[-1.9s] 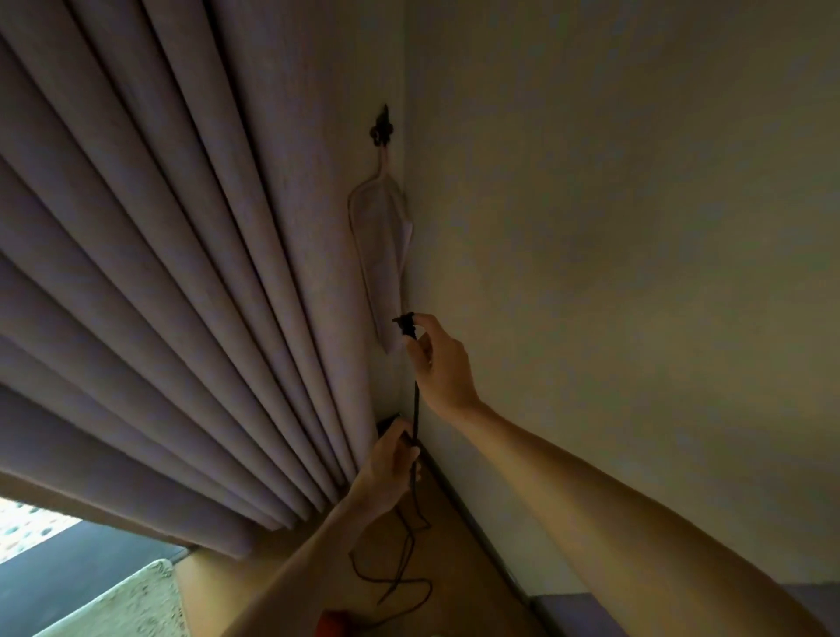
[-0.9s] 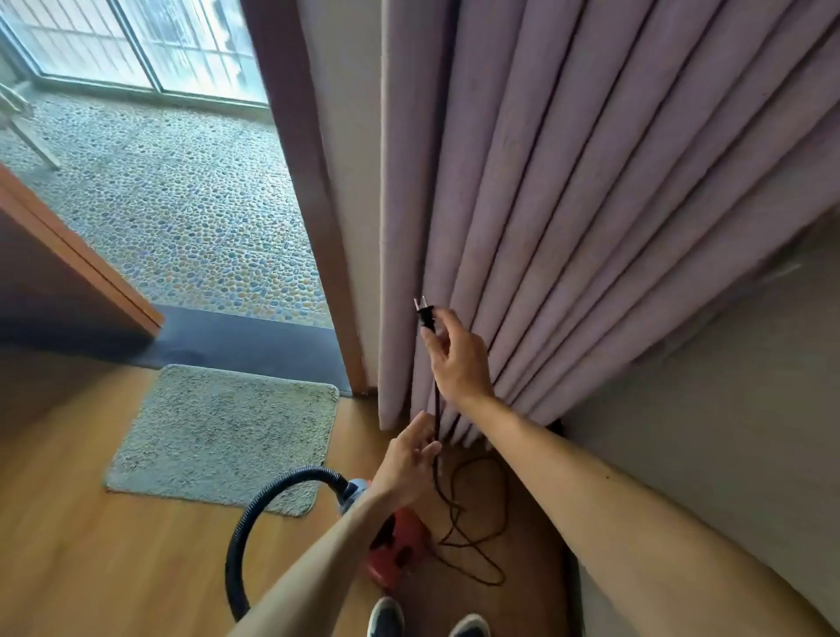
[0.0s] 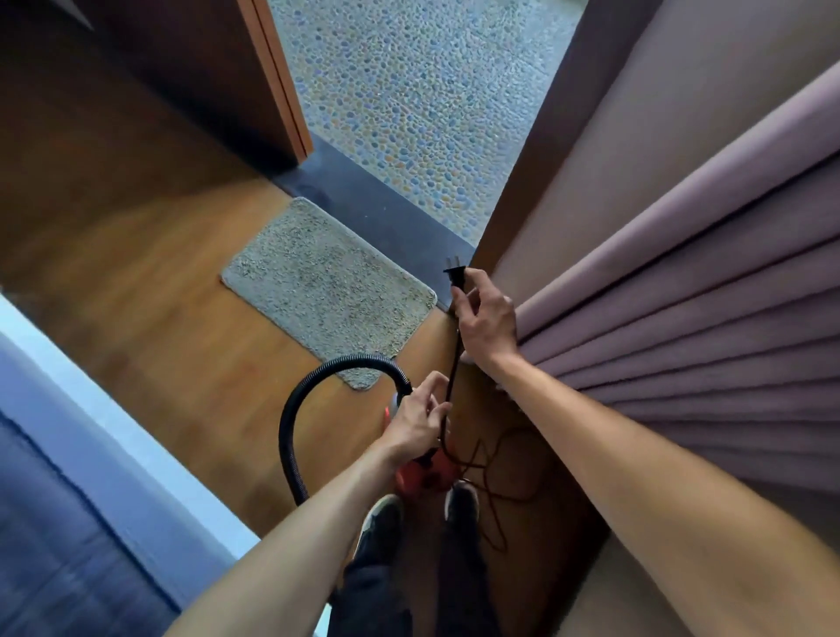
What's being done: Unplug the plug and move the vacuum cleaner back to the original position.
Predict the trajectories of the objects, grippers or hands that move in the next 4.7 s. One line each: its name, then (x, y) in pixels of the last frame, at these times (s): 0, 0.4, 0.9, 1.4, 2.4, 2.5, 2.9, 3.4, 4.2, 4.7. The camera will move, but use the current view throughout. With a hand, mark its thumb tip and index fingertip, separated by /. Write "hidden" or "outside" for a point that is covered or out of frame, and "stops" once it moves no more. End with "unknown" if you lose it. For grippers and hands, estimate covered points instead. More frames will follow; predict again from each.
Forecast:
red canister vacuum cleaner: (423, 460) (423, 460) (423, 460) (423, 460) (435, 441) (436, 440) (438, 444) (437, 443) (409, 416) (353, 338)
black power plug with cord: (455, 276) (431, 350) (413, 399) (411, 411) (410, 410) (411, 410) (409, 409) (410, 410) (374, 377) (270, 278)
black ribbed vacuum hose: (299, 391) (299, 391) (299, 391) (299, 391) (296, 396) (296, 393) (300, 388) (297, 379) (223, 323) outside
left hand: (448, 404)/(452, 393) (440, 454)/(445, 444) (431, 479)/(435, 470) (428, 486)/(431, 477) (306, 488)/(292, 485) (299, 480)/(280, 478) (301, 472)/(288, 465) (309, 454)/(301, 451) (266, 412)/(254, 412) (104, 351)/(98, 354)
right hand: (456, 285)/(457, 271) (433, 357)/(433, 347) (413, 403)/(412, 397) (411, 416)/(412, 411) (405, 419)/(416, 411) (405, 418)/(417, 412) (405, 419)/(414, 414) (404, 421)/(411, 416) (371, 389)/(379, 382) (267, 300)/(280, 288)

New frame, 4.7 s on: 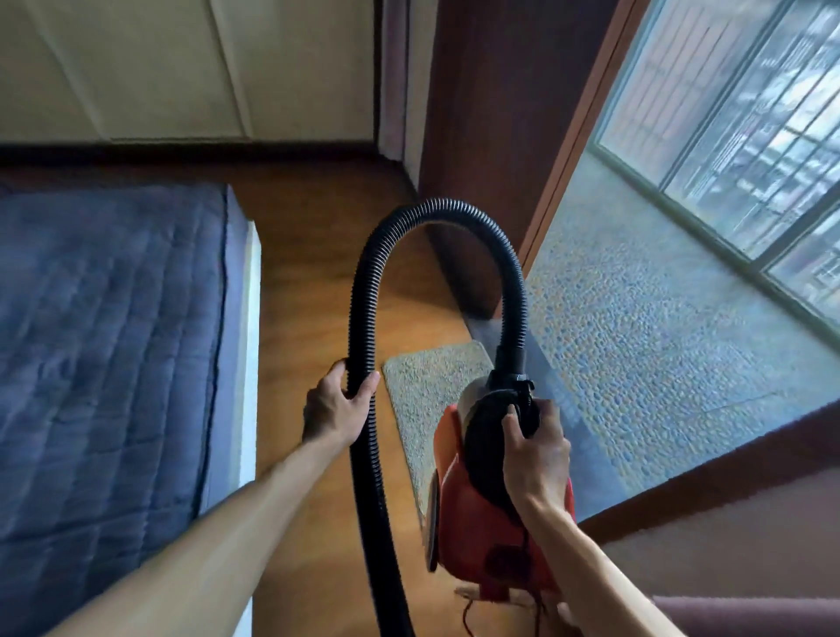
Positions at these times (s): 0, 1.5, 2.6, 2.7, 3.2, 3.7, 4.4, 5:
red canister vacuum cleaner: (492, 489) outside outside outside outside outside outside outside
black power plug with cord: (525, 391) outside outside outside outside outside outside outside
black ribbed vacuum hose: (378, 247) outside outside outside outside outside outside outside
left hand: (376, 367)/(359, 366) outside outside outside outside outside outside outside
right hand: (513, 406)/(523, 404) outside outside outside outside outside outside outside

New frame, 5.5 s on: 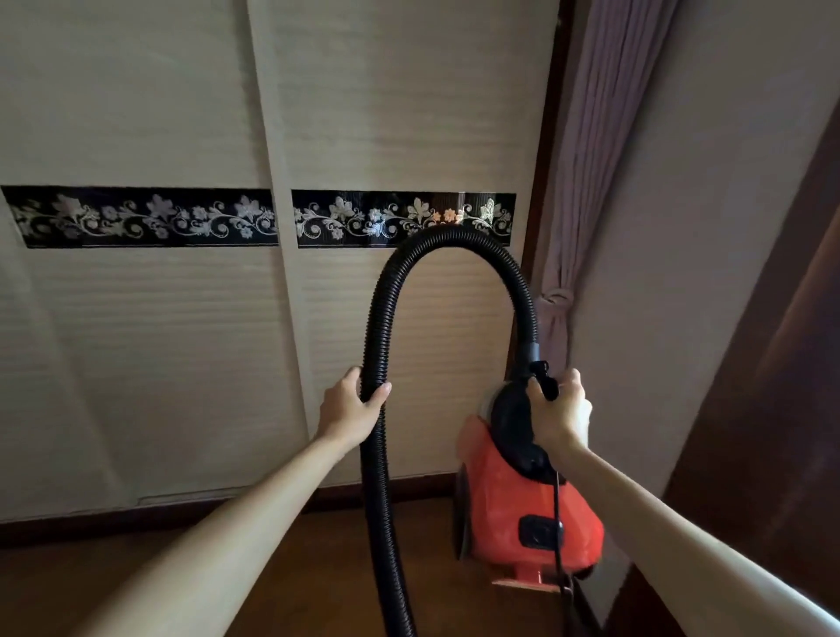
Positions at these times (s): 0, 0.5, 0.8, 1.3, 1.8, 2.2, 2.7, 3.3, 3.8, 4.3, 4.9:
red canister vacuum cleaner: (524, 486) (495, 404) (493, 370) (516, 362) (499, 361) (479, 381) (459, 437) (472, 489) (483, 531) (478, 550) (477, 554)
black power plug with cord: (541, 373) (504, 327) (509, 307) (536, 306) (534, 320) (523, 357) (505, 429) (510, 491) (515, 526) (514, 547) (515, 550)
black ribbed vacuum hose: (394, 273) (396, 257) (419, 250) (467, 248) (501, 261) (526, 300) (524, 369) (522, 430) (516, 460) (513, 488) (512, 489)
left hand: (389, 382)/(376, 388) (391, 330)/(383, 331) (412, 308)/(407, 310) (455, 297)/(450, 302) (473, 301)/(473, 302) (487, 329)/(493, 329) (485, 388)/(489, 391) (477, 450)/(478, 449) (472, 492)/(469, 492) (473, 517)/(472, 516) (475, 518)/(474, 514)
right hand: (532, 379)/(551, 391) (501, 333)/(510, 340) (506, 311)/(512, 318) (533, 310)/(537, 316) (530, 323)/(533, 331) (518, 358)/(519, 366) (498, 429)/(497, 435) (502, 489)/(502, 496) (507, 526)/(510, 533) (507, 544)/(510, 554) (508, 546)/(512, 558)

